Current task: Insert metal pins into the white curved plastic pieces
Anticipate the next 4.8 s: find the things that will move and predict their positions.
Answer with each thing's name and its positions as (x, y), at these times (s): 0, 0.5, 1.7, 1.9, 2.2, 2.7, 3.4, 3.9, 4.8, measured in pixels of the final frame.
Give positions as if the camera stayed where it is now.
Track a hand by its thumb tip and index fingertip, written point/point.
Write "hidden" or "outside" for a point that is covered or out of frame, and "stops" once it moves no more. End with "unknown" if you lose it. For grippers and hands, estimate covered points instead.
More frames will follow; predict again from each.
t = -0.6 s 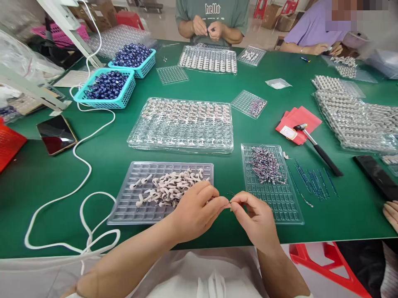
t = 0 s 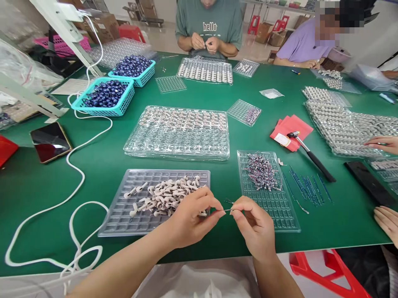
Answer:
white curved plastic piece: (203, 213) (203, 211) (211, 198) (213, 197) (216, 200) (217, 201) (219, 204) (218, 207) (223, 205)
thin wired metal pin: (228, 210) (224, 210) (233, 204) (233, 203) (233, 203) (231, 203) (223, 204) (221, 207) (226, 205)
left hand: (219, 211)/(220, 213) (221, 210)/(221, 216) (214, 200)/(226, 190) (218, 200)/(224, 189) (218, 204)/(224, 197) (217, 207)/(226, 196) (215, 208)/(229, 194) (213, 210)/(231, 189) (221, 206)/(224, 206)
right hand: (236, 212)/(233, 216) (233, 215)/(224, 209) (242, 209)/(239, 208) (239, 208)/(237, 205) (237, 208)/(236, 207) (235, 208)/(233, 207) (230, 209)/(225, 206) (226, 211)/(221, 209) (233, 211)/(228, 208)

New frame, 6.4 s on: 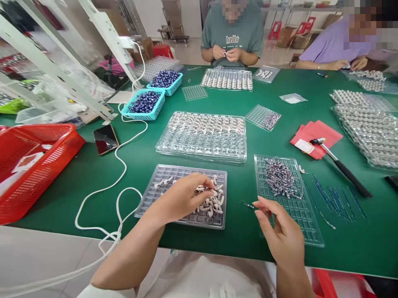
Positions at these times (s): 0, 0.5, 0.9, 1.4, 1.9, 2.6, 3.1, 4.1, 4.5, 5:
white curved plastic piece: hidden hidden (209, 130) (214, 131) (242, 198) (239, 199) (240, 201) (235, 204) (232, 202) (231, 202)
thin wired metal pin: hidden hidden hidden hidden hidden hidden (279, 194) (244, 208) (243, 206) (244, 210)
left hand: (212, 192)/(214, 192) (181, 166)/(183, 159) (209, 132)/(207, 128) (218, 134)/(215, 136) (243, 195)/(242, 201) (242, 201)/(242, 205) (241, 200)/(242, 205) (241, 208)/(239, 212) (239, 205)/(238, 211) (242, 206)/(238, 212)
right hand: (259, 213)/(257, 201) (263, 208)/(260, 200) (260, 207)/(257, 202) (262, 208)/(257, 204) (284, 201)/(280, 199) (284, 196)/(279, 198) (284, 194)/(281, 198) (248, 212)/(244, 212) (248, 212)/(244, 209) (249, 215)/(247, 212)

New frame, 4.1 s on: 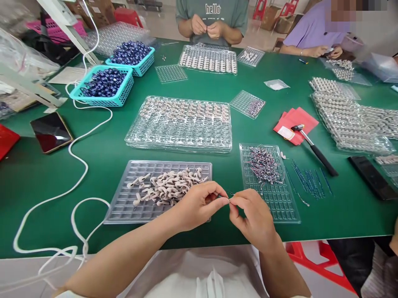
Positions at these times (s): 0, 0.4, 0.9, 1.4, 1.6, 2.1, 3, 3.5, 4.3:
white curved plastic piece: (220, 197) (217, 195) (216, 196) (214, 194) (215, 189) (222, 192) (223, 191) (224, 193) (224, 195)
left hand: (227, 200)/(225, 204) (225, 197)/(224, 203) (228, 199)/(224, 205) (225, 199)/(219, 203) (224, 191)/(223, 196) (222, 191)/(232, 195) (222, 194)/(232, 188) stops
right hand: (233, 203)/(229, 205) (234, 203)/(230, 201) (235, 206)/(233, 204) (243, 204)/(241, 206) (246, 202)/(245, 204) (242, 199)/(240, 201) (239, 198)/(236, 199) (235, 199)/(231, 197) (232, 202)/(227, 198)

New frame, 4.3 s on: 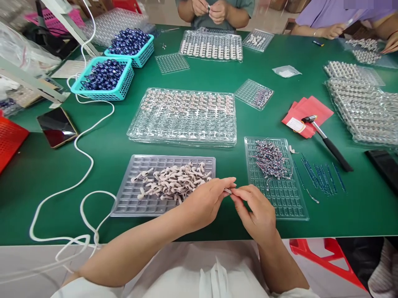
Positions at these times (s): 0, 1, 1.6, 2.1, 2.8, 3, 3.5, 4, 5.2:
white curved plastic piece: (228, 190) (233, 193) (233, 194) (234, 195) (156, 179) hidden hidden hidden hidden
left hand: (225, 193)/(236, 182) (228, 194)/(235, 191) (228, 195)/(238, 195) (229, 196)/(238, 195) (167, 180)/(172, 178) (144, 147)/(147, 141) unknown
right hand: (236, 198)/(231, 194) (241, 198)/(238, 195) (240, 200)/(237, 196) (240, 201)/(237, 197) (242, 200)/(238, 192) (240, 201)/(236, 194) (239, 196)/(233, 193) (272, 194)/(268, 190) (239, 208)/(232, 209)

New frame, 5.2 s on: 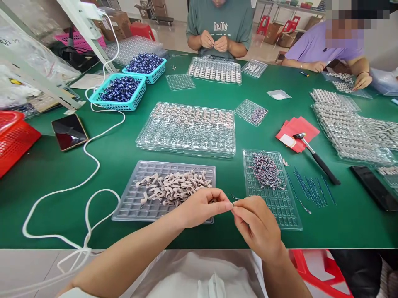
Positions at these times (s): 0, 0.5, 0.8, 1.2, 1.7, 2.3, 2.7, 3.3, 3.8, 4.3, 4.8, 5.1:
white curved plastic piece: hidden (214, 200) (212, 198) (214, 200) (213, 201) (213, 195) (213, 190) (219, 192) (225, 194) (226, 193) (226, 194) (228, 196)
thin wired metal pin: (233, 206) (229, 200) (229, 203) (231, 207) (233, 206) (233, 206) (232, 208) (221, 214) (236, 197) stops
left hand: (234, 205)/(227, 211) (225, 201)/(228, 205) (227, 201)/(225, 209) (229, 204)/(224, 212) (228, 205)/(223, 213) (224, 207)/(219, 214) (214, 194)/(223, 186) (225, 189)/(232, 187) (229, 194)/(231, 195) (230, 194)/(231, 191) (229, 197)/(232, 194) (229, 199)/(235, 196)
right hand: (238, 213)/(231, 212) (234, 206)/(229, 203) (234, 206)/(230, 206) (236, 206)/(235, 210) (238, 206)/(237, 210) (242, 206)/(242, 210) (240, 208)/(240, 211) (230, 215)/(229, 216) (245, 202)/(244, 204) (244, 200)/(243, 203) (242, 201)/(241, 204) (239, 202)/(237, 203)

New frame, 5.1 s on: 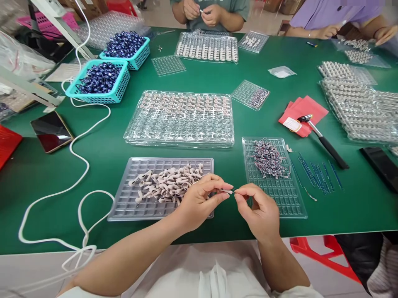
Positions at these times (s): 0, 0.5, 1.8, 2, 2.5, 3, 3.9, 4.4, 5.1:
white curved plastic piece: hidden hidden hidden hidden hidden hidden hidden (168, 113) (187, 119)
left hand: (228, 194)/(234, 190) (227, 194)/(236, 190) (226, 197)/(234, 195) (226, 197)/(234, 196) (225, 197)/(234, 196) (225, 197)/(235, 196) (158, 161)/(162, 148) (173, 114)/(169, 115) (187, 124)/(182, 127)
right hand: (239, 195)/(237, 198) (237, 196)/(234, 197) (237, 199)/(233, 198) (237, 201)/(233, 198) (236, 201)/(232, 197) (236, 201)/(232, 197) (239, 201)/(233, 195) (260, 204)/(253, 198) (267, 177)/(265, 179)

